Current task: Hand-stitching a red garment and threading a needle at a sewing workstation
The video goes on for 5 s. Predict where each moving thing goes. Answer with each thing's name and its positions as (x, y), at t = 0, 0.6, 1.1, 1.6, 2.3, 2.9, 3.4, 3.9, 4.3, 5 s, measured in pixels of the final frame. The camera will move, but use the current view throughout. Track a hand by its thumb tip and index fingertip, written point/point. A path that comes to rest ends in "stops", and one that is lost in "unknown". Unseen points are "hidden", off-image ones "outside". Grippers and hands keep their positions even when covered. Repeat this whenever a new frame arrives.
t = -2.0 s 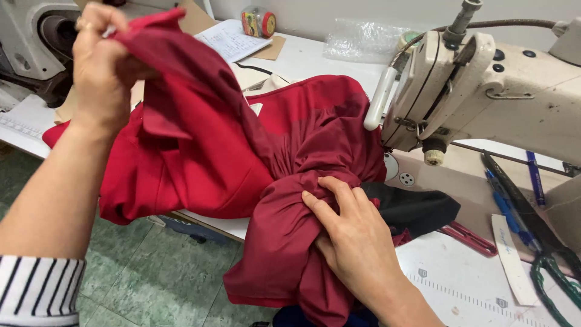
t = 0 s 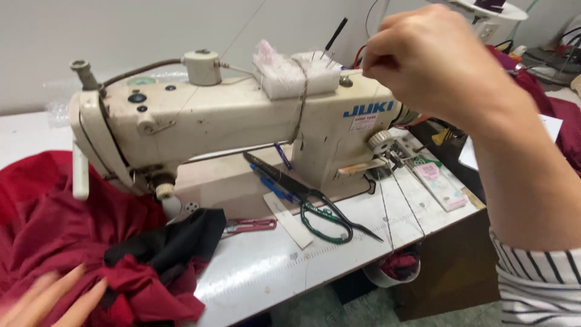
red garment with maroon lining: (64, 241) outside outside outside outside outside outside outside outside outside
sewing needle with red thread: (360, 70) (256, 230) (262, 222) (322, 206) (313, 206) hidden hidden (130, 307) (142, 303) (160, 284)
left hand: (127, 310)/(120, 268) (259, 242)/(265, 242) (258, 255)/(265, 254) (178, 297)/(176, 296) outside outside outside outside outside/(28, 321) (9, 292)/(25, 278)
right hand: (370, 72)/(362, 79) (261, 233)/(261, 230) (272, 212)/(272, 215) (330, 163)/(326, 172) (342, 143)/(343, 152) unknown

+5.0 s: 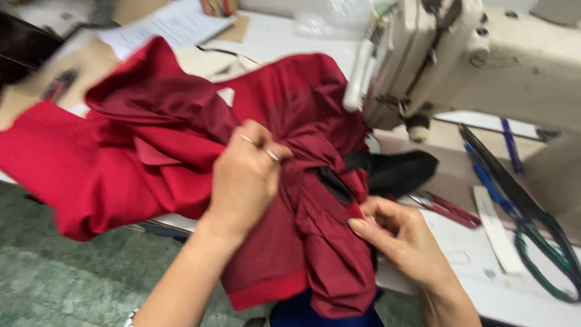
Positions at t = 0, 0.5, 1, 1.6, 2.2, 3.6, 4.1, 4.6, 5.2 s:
red garment with maroon lining: (241, 150) (243, 144) (246, 149) (252, 152) (262, 148) (259, 168) (259, 171) (260, 172) (263, 167)
sewing needle with red thread: (365, 215) (364, 198) (364, 202) (371, 205) (361, 250) (366, 242) (358, 238) (348, 226) (406, 229)
left hand: (276, 157)/(287, 152) (305, 179)/(295, 168) (292, 178)/(292, 165) (292, 177)/(292, 166) (323, 220)/(338, 212) (328, 233)/(305, 222) (328, 235)/(303, 217) (343, 231)/(346, 211) (348, 225)/(328, 213)
right hand: (352, 223)/(361, 230) (366, 203)/(361, 214) (368, 200)/(355, 222) (374, 202)/(359, 223) (346, 263)/(361, 259) (346, 279)/(379, 287) (359, 243)/(364, 251) (353, 233)/(376, 239) (423, 215)/(406, 178)

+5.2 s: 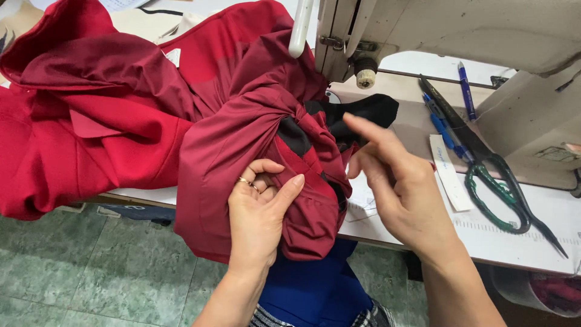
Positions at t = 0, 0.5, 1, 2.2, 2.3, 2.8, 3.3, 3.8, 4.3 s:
sewing needle with red thread: (349, 174) (329, 170) (317, 174) (321, 190) (321, 190) (309, 205) (311, 170) (315, 176) (316, 178)
left hand: (301, 180)/(281, 170) (298, 187)/(273, 168) (293, 191)/(265, 171) (276, 185)/(261, 170) (282, 185)/(272, 175) (299, 181)/(280, 175) (295, 177)/(272, 172) (298, 179)/(275, 173) (298, 180)/(275, 173)
right hand: (365, 158)/(347, 123) (338, 174)/(337, 181) (332, 180)/(328, 181) (334, 189)/(329, 192) (331, 189)/(327, 195) (321, 208)/(321, 210) (324, 176)/(322, 175) (326, 181)/(324, 178) (323, 180)/(320, 180)

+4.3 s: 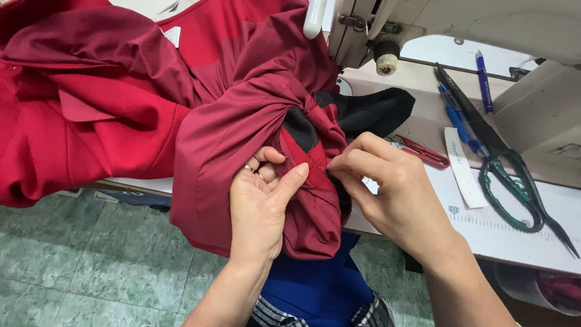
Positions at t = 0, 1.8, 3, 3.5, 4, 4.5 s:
red garment with maroon lining: (209, 118) (211, 103) (221, 101) stops
sewing needle with red thread: (324, 169) outside (460, 146) (551, 164) (459, 166) (340, 168)
left hand: (304, 170)/(279, 161) (318, 160)/(295, 157) (320, 160)/(301, 156) (317, 160)/(298, 155) (318, 161)/(309, 145) (321, 157)/(313, 143)
right hand: (332, 171)/(328, 171) outside (470, 145)/(466, 157) (557, 165)/(557, 169) outside (349, 174)/(346, 176)

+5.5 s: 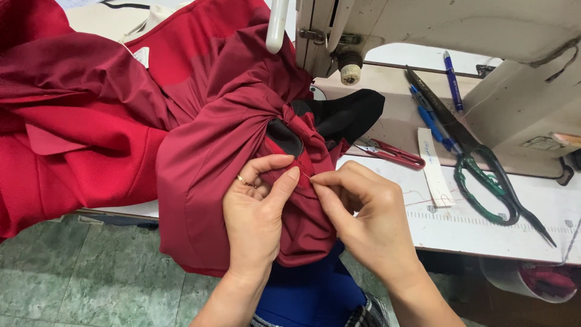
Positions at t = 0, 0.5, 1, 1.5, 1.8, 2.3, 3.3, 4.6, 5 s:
red garment with maroon lining: (191, 123) (192, 122) (205, 120) (206, 120) (207, 123) (209, 121) (195, 127) stops
white paper strip: (434, 168) (434, 168) (434, 168) (434, 168) (433, 161) (461, 111) (460, 146) stops
red thread snips: (396, 154) (396, 154) (396, 154) (396, 154) (396, 154) (390, 138) (392, 143) stops
right hand: (318, 188)/(310, 186) (316, 190)/(308, 186) (312, 185)/(312, 190) (450, 155)/(460, 144) (431, 165)/(440, 138) (470, 105)/(466, 112) (326, 200)/(329, 193) (322, 192)/(327, 201) (317, 182)/(317, 178)

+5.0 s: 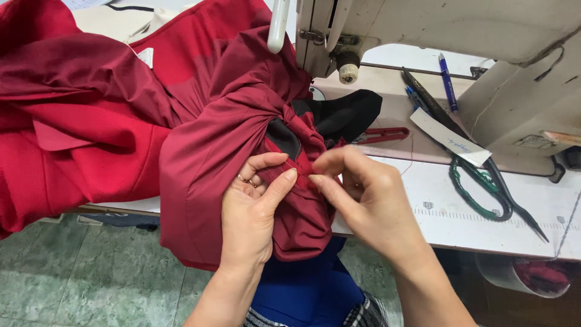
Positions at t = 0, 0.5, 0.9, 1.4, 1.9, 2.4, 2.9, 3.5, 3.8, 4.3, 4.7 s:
sewing needle with red thread: (307, 175) (315, 176) (312, 175) (307, 167) (302, 156) (296, 164) (291, 170) (506, 140) (498, 162) (412, 163) (353, 164)
left hand: (294, 175)/(282, 158) (294, 174)/(280, 154) (293, 174)/(279, 154) (295, 174)/(279, 153) (294, 175)/(278, 152) (294, 177)/(277, 151) (298, 174)/(280, 152) (302, 153)/(294, 132) (303, 154)/(291, 130) (302, 156)/(283, 131) (298, 157)/(285, 133)
right hand: (314, 178)/(314, 174) (322, 184)/(320, 176) (323, 183)/(320, 181) (287, 131)/(285, 129) (312, 162)/(309, 164) (285, 133)/(281, 133) (293, 171)/(300, 175) (518, 140)/(510, 150) (507, 162)/(500, 167) outside/(572, 202) (359, 170)/(351, 166)

